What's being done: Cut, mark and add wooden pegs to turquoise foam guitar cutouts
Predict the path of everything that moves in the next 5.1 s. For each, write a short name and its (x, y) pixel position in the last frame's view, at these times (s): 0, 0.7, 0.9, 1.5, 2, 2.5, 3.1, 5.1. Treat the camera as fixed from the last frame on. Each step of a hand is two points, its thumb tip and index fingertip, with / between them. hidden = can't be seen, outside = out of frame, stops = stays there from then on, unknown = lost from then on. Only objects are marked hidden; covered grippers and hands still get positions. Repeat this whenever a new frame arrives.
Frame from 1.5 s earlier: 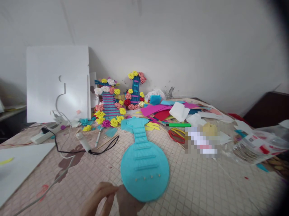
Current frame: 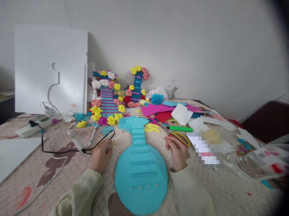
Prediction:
turquoise foam guitar cutout: (140, 155) (140, 155) (140, 155) (140, 155) (139, 154) (143, 158) (165, 152) (146, 146)
left hand: (111, 147)/(112, 141) (113, 147)/(113, 146) (113, 146)/(113, 146) (113, 147)/(113, 147) (113, 177)/(114, 167) (106, 202)/(106, 182) (130, 193)/(121, 167) unknown
right hand: (168, 140)/(165, 139) (165, 141)/(162, 141) (165, 142)/(162, 142) (166, 140)/(162, 138) (159, 152)/(157, 147) (167, 154)/(165, 148) (209, 185)/(208, 168) (166, 206)/(157, 178)

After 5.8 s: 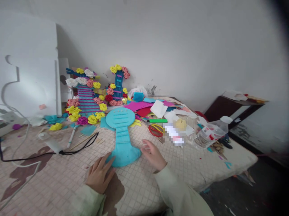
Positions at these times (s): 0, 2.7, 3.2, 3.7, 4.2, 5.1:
red and yellow scissors: (154, 129) (161, 169) (160, 145) (131, 139) (123, 137) (122, 138)
left hand: (112, 168)/(115, 157) (127, 207)/(128, 167) (108, 163)/(107, 162) (116, 170)/(122, 161) stops
right hand: (142, 148)/(141, 140) (155, 167)/(155, 163) (165, 137)/(160, 138) (131, 133)/(130, 135) (126, 134)/(125, 135) (125, 135)/(124, 136)

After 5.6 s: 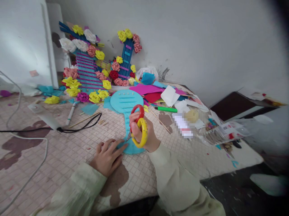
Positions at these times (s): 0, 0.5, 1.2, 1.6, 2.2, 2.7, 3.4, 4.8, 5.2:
red and yellow scissors: (137, 127) (134, 129) (150, 123) (148, 118) (139, 120) (137, 120) stops
left hand: (119, 154)/(128, 145) (119, 154)/(127, 145) (119, 154)/(126, 144) (120, 152)/(125, 140) (121, 152)/(124, 140) (122, 155)/(127, 145) stops
right hand: (132, 125)/(130, 124) (128, 129)/(126, 126) (150, 117)/(143, 120) (146, 113)/(141, 115) (135, 118)/(133, 121) (133, 119)/(131, 122) (132, 121)/(129, 123) (131, 123)/(128, 125) (132, 122)/(128, 127)

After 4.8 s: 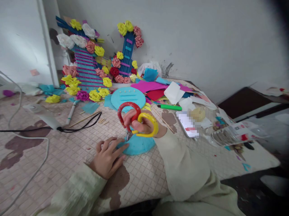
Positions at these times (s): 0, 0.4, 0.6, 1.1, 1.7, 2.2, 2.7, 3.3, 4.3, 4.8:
red and yellow scissors: (135, 122) (135, 122) (135, 123) (133, 125) (138, 121) (136, 124) (167, 110) (174, 117) (171, 127) (171, 127)
left hand: (123, 156)/(129, 146) (123, 155)/(129, 146) (123, 156)/(128, 146) (123, 155)/(129, 145) (122, 155)/(129, 146) (122, 155)/(129, 146) (122, 155)/(128, 143) (120, 153)/(126, 143) (98, 126)/(100, 127) (124, 155)/(126, 148)
right hand: (130, 124)/(126, 127) (130, 124)/(126, 128) (130, 124)/(127, 128) (128, 128)/(126, 130) (134, 122)/(130, 125) (130, 126)/(129, 128) (167, 101)/(157, 107) (176, 116)/(177, 116) (166, 154)/(162, 159) (137, 151)/(135, 152)

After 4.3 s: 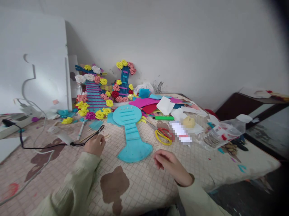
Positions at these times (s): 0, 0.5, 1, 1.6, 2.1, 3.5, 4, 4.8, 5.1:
small wooden peg: hidden (131, 156) (146, 145) (133, 145) (124, 147) (118, 145) (119, 145) (119, 146) (120, 150)
left hand: (103, 139)/(104, 140) (124, 160)/(125, 155) (127, 152)/(124, 150) (120, 153)/(119, 151) (119, 151)/(119, 149) (118, 151)/(118, 157) (119, 151)/(118, 149) (118, 152)/(118, 152) (118, 155)/(119, 157)
right hand: (155, 154)/(154, 160) (133, 154)/(131, 155) (148, 145)/(146, 145) (135, 148)/(133, 146) (126, 148)/(123, 148) (120, 148)/(121, 153) (120, 147)/(118, 146) (119, 146)/(118, 147) (119, 149)/(118, 150)

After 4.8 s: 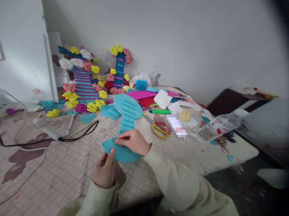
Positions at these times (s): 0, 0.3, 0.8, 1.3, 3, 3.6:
turquoise foam guitar cutout: (128, 121) (128, 122) (126, 124) (126, 123) (124, 125) (123, 127)
small wooden peg: (115, 142) (116, 146) (113, 148) (113, 148) (109, 152) (109, 152)
left hand: (114, 148)/(114, 147) (114, 151)/(114, 152) (112, 153)/(113, 154) (111, 152)/(112, 150) (104, 153)/(107, 152) (102, 161)/(104, 160)
right hand: (114, 142)/(114, 143) (115, 144)/(113, 145) (112, 146)/(111, 147) (111, 147)/(111, 147) (146, 123)/(144, 130) (158, 132)/(158, 125)

